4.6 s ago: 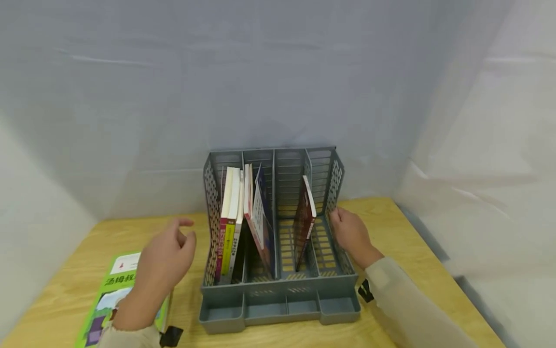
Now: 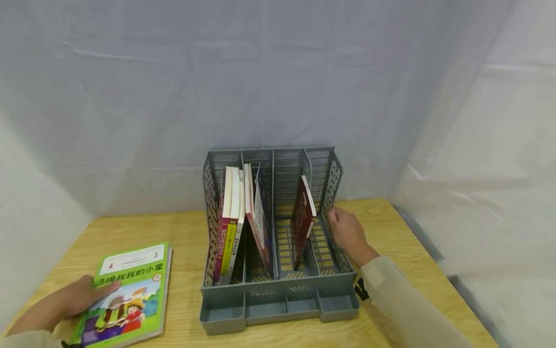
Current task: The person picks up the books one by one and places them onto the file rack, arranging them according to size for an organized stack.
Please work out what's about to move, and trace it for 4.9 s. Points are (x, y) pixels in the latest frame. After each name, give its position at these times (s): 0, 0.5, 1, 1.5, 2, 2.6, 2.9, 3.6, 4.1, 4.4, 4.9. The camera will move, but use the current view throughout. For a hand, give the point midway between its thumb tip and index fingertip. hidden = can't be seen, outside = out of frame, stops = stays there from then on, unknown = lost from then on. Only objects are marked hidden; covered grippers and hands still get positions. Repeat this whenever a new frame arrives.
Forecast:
green-covered children's book: (126, 295) (127, 269) (128, 240) (127, 240) (127, 241) (130, 240) (129, 240) (129, 240) (127, 240) (124, 239) hidden

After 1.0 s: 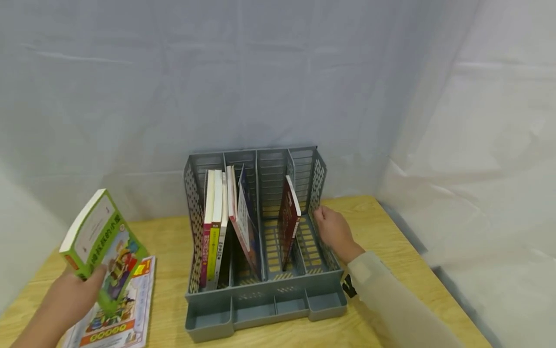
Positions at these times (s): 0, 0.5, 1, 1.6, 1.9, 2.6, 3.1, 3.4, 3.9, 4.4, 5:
green-covered children's book: (106, 250) (104, 251) (105, 250) (107, 250) (107, 250) (107, 250) (104, 250) (101, 250) hidden hidden (71, 223)

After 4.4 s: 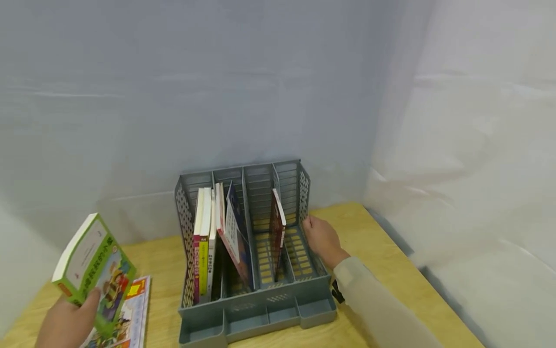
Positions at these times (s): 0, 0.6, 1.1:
green-covered children's book: hidden (64, 246) (56, 227)

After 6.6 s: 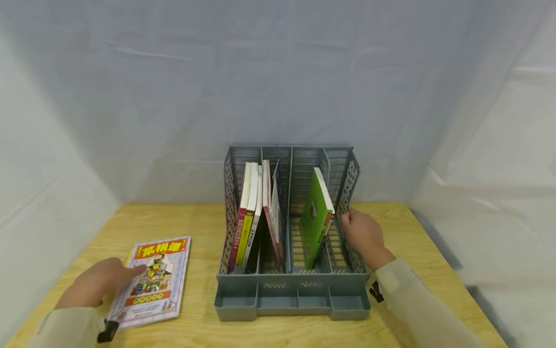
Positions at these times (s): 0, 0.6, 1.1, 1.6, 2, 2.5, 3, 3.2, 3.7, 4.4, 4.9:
lavender book with red title banner: hidden (153, 280) (146, 281) (139, 282) (134, 275) (104, 228) (159, 241) (146, 239) (118, 222) (146, 227) (132, 239)

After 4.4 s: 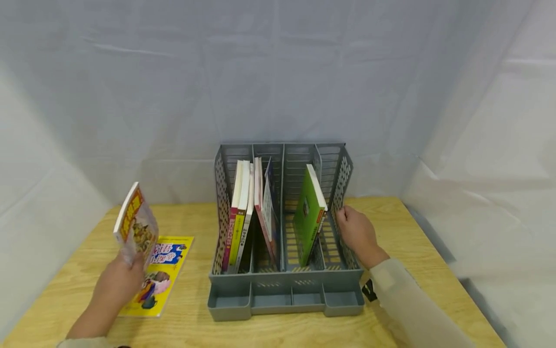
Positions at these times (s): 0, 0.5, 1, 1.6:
lavender book with red title banner: (137, 228) (123, 241) (123, 246) hidden
left hand: (135, 247) (130, 252) (129, 258) unknown

